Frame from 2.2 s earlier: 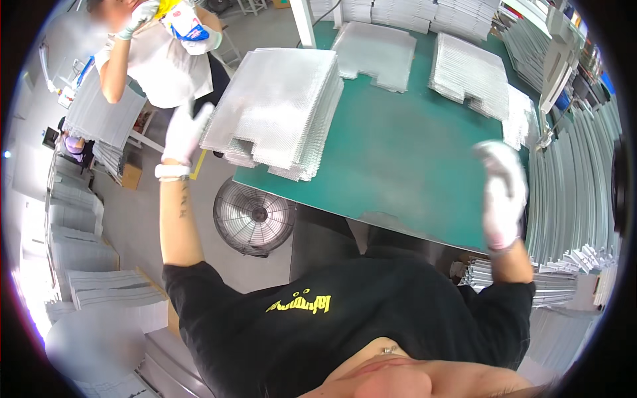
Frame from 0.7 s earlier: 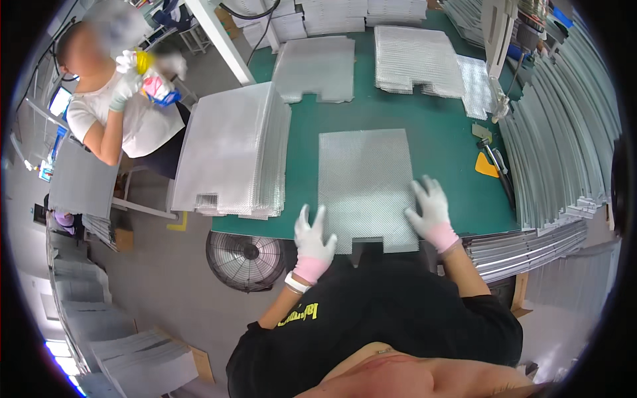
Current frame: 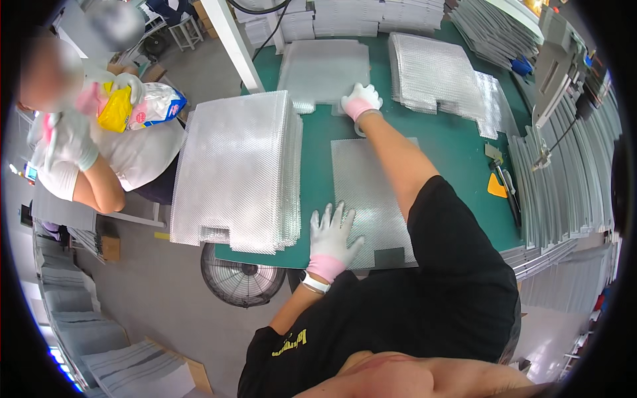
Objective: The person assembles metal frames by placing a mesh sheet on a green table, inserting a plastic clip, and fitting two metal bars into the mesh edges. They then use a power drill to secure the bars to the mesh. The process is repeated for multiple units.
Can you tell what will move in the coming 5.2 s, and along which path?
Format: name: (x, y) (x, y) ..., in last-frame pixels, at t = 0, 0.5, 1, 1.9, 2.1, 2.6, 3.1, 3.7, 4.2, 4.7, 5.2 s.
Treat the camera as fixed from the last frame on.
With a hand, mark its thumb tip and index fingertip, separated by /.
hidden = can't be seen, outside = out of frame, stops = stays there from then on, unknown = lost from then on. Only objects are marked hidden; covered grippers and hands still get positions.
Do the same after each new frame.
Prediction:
notched fine mesh sheet: (324, 71) (323, 60) (340, 28) (380, 200) (380, 200) (380, 199) (386, 200) (386, 200) (386, 200) (386, 200) hidden
notched ribbed mesh sheet: (434, 72) (434, 72) (434, 72) (434, 72) (434, 72) (434, 72) (434, 72) (434, 72) (436, 68) (439, 51) (385, 200)
left hand: (362, 238)/(350, 209) (363, 236)/(352, 210) (359, 235)/(349, 203) (346, 232)/(324, 205) (345, 231)/(323, 204) (343, 230)/(323, 203) (351, 228)/(341, 201) (350, 248)/(338, 218) (352, 253)/(339, 224) (353, 243)/(338, 214) (350, 247)/(336, 217)
right hand: (349, 99)/(358, 91) (348, 44)/(353, 22) (404, 43)/(403, 24) (429, 236)/(429, 219) (424, 236)/(425, 218) (420, 238)/(421, 221) (458, 98)/(469, 99) (452, 99)/(464, 96) (456, 75)/(469, 61) (493, 74)/(489, 61) (432, 238)/(440, 213)

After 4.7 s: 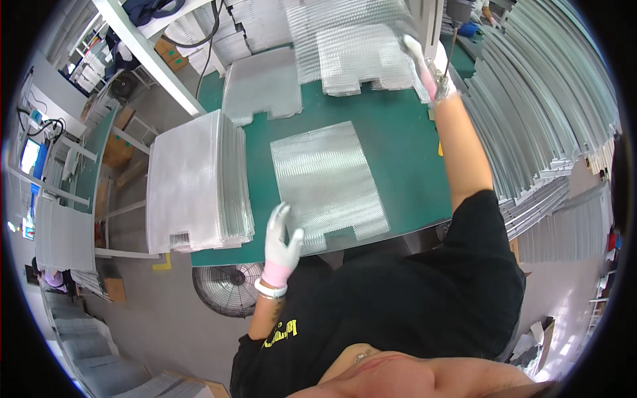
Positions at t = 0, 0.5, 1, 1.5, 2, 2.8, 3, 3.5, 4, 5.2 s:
notched ribbed mesh sheet: (348, 35) (327, 185) (327, 185) (326, 185) (325, 187) (325, 187) (325, 187) (325, 187) (325, 187) hidden
notched fine mesh sheet: (263, 84) (263, 84) (263, 84) (263, 84) (263, 84) (263, 84) (267, 81) (258, 48) (318, 167) (330, 183)
left hand: (302, 229)/(285, 205) (302, 234)/(281, 208) (302, 234)/(292, 214) (301, 233)/(291, 214) (304, 235)/(300, 213) (313, 237)/(305, 214) (314, 236)/(305, 214) (314, 237)/(304, 214) (283, 237)/(269, 209) (304, 230)/(292, 204)
right hand: (409, 38)/(405, 27) (383, 213)/(386, 186) (374, 220)/(380, 194) (372, 221)/(377, 197) (377, 182)/(376, 169) (289, 107)/(296, 94) (289, 107)/(297, 90) (276, 43)/(274, 27) (390, 197)/(390, 179) (420, 108)/(427, 104)

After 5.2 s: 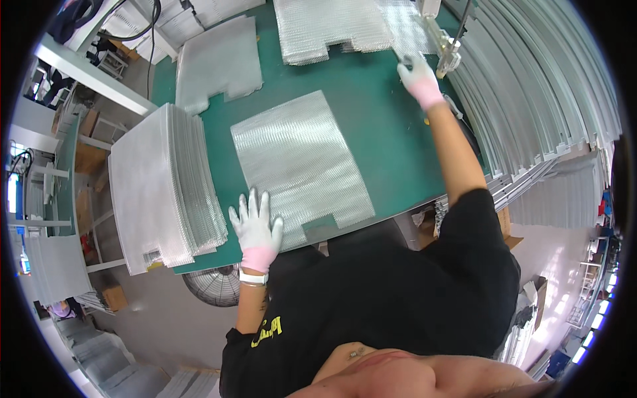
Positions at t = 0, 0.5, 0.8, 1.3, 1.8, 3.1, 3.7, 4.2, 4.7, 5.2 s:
notched coarse shiny mesh sheet: (407, 26) (407, 26) (395, 24) (389, 24) (399, 23) outside (389, 35) (257, 159) (289, 173) (293, 173)
right hand: (396, 69)/(404, 64) (395, 45)/(406, 44) (395, 56)/(409, 42) (400, 54)/(409, 50) (397, 35)/(410, 21) (434, 10)/(428, 1) (409, 73)/(407, 58) (333, 186)/(327, 175) (359, 192)/(364, 147) (352, 192)/(353, 160)

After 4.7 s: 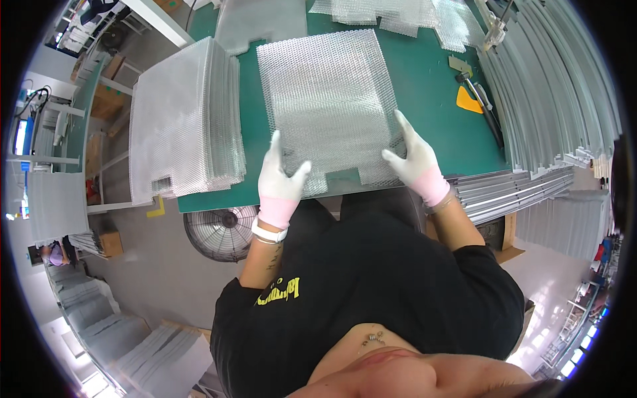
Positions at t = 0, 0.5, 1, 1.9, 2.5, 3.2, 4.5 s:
notched coarse shiny mesh sheet: (328, 111) (328, 119) (332, 118) (332, 135) (333, 141) stops
olive-grey plastic clip: (460, 66) (460, 66) (460, 66) (402, 145) (353, 205) (353, 206) (353, 210)
left hand: (306, 165)/(273, 133) (312, 167)/(283, 138) (308, 166)/(282, 136) (323, 218)/(332, 214) (325, 199)/(335, 202) (330, 207)/(339, 205) (338, 207)/(347, 208)
right hand: (388, 152)/(400, 109) (379, 154)/(385, 124) (387, 140)/(387, 125) (400, 182)/(403, 174) (361, 203)/(353, 205) (358, 206)/(354, 208) (377, 194)/(376, 197)

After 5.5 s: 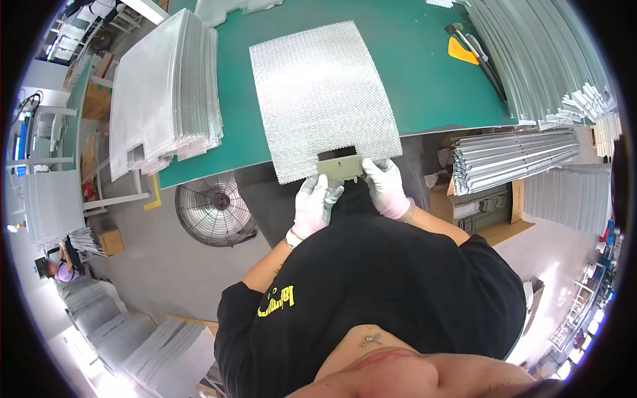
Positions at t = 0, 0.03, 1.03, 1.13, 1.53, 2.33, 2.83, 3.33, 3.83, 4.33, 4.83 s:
notched coarse shiny mesh sheet: (322, 99) (322, 100) (344, 111) (345, 113) (346, 108) (338, 75) (338, 75) (338, 75) (338, 75) (337, 88) (324, 54)
olive-grey plastic clip: (340, 168) (340, 167) (393, 163) (394, 165) (388, 162) (350, 127) (350, 127) (350, 127) (350, 127) (322, 147) (323, 106)
long bendable metal frame bar: hidden hidden hidden hidden hidden hidden (463, 161) (367, 200) (434, 181) (407, 132) (398, 131)
left hand: (322, 177)/(326, 174) (322, 176)/(326, 174) (379, 151)/(387, 123) (379, 153)/(387, 125) (376, 148)/(384, 125) (363, 204)/(370, 191) (389, 191)/(396, 176) (147, 214)/(167, 182) (284, 174)/(300, 158) (364, 142)/(378, 133) (369, 91)/(375, 86)
right hand: (366, 160)/(364, 160) (365, 160)/(362, 160) (394, 149)/(386, 151) (394, 151)/(387, 153) (380, 148)/(370, 154) (455, 147)/(450, 140) (409, 183)/(408, 179) (515, 151)/(496, 136) (474, 46)/(459, 51) (404, 152)/(406, 127) (403, 151)/(396, 123)

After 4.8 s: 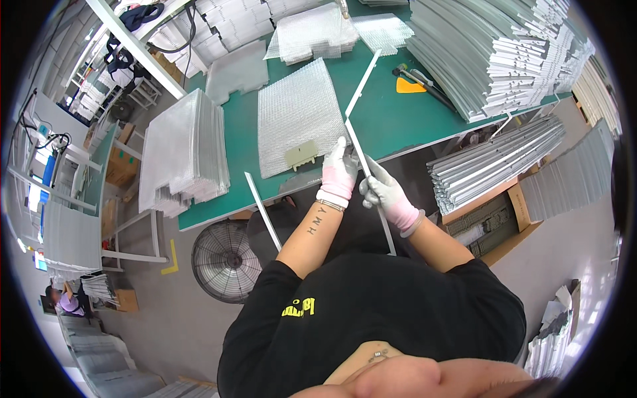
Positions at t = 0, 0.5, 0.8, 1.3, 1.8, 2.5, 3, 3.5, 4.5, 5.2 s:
notched coarse shiny mesh sheet: (300, 117) (300, 118) (305, 117) (311, 115) (295, 124) (248, 123) (223, 15) (259, 5) (257, 27) (253, 38)
olive-grey plastic clip: (302, 154) (302, 154) (309, 152) (320, 149) (309, 157) (292, 194) (254, 86) (276, 69) (277, 84) (278, 87)
long bendable metal frame bar: (364, 164) (367, 169) (370, 172) (389, 178) (383, 182) (374, 194) (344, 111) (347, 97) (344, 97) (342, 93)
left hand: (337, 139)/(343, 135) (345, 138)/(347, 136) (349, 137)/(352, 135) (301, 168)/(295, 156) (264, 175)/(260, 163) (232, 229)/(229, 214) (187, 139)/(177, 124) (219, 106)/(213, 94) (214, 113)/(207, 98) (224, 109)/(214, 101)
right hand: (370, 177)/(363, 159) (373, 188)/(370, 166) (374, 189)/(373, 166) (355, 129)/(354, 130) (356, 137)/(353, 134) (355, 150)/(344, 130) (333, 53)/(342, 60) (346, 52)/(345, 42) (347, 67)/(341, 55) (342, 57)/(347, 57)

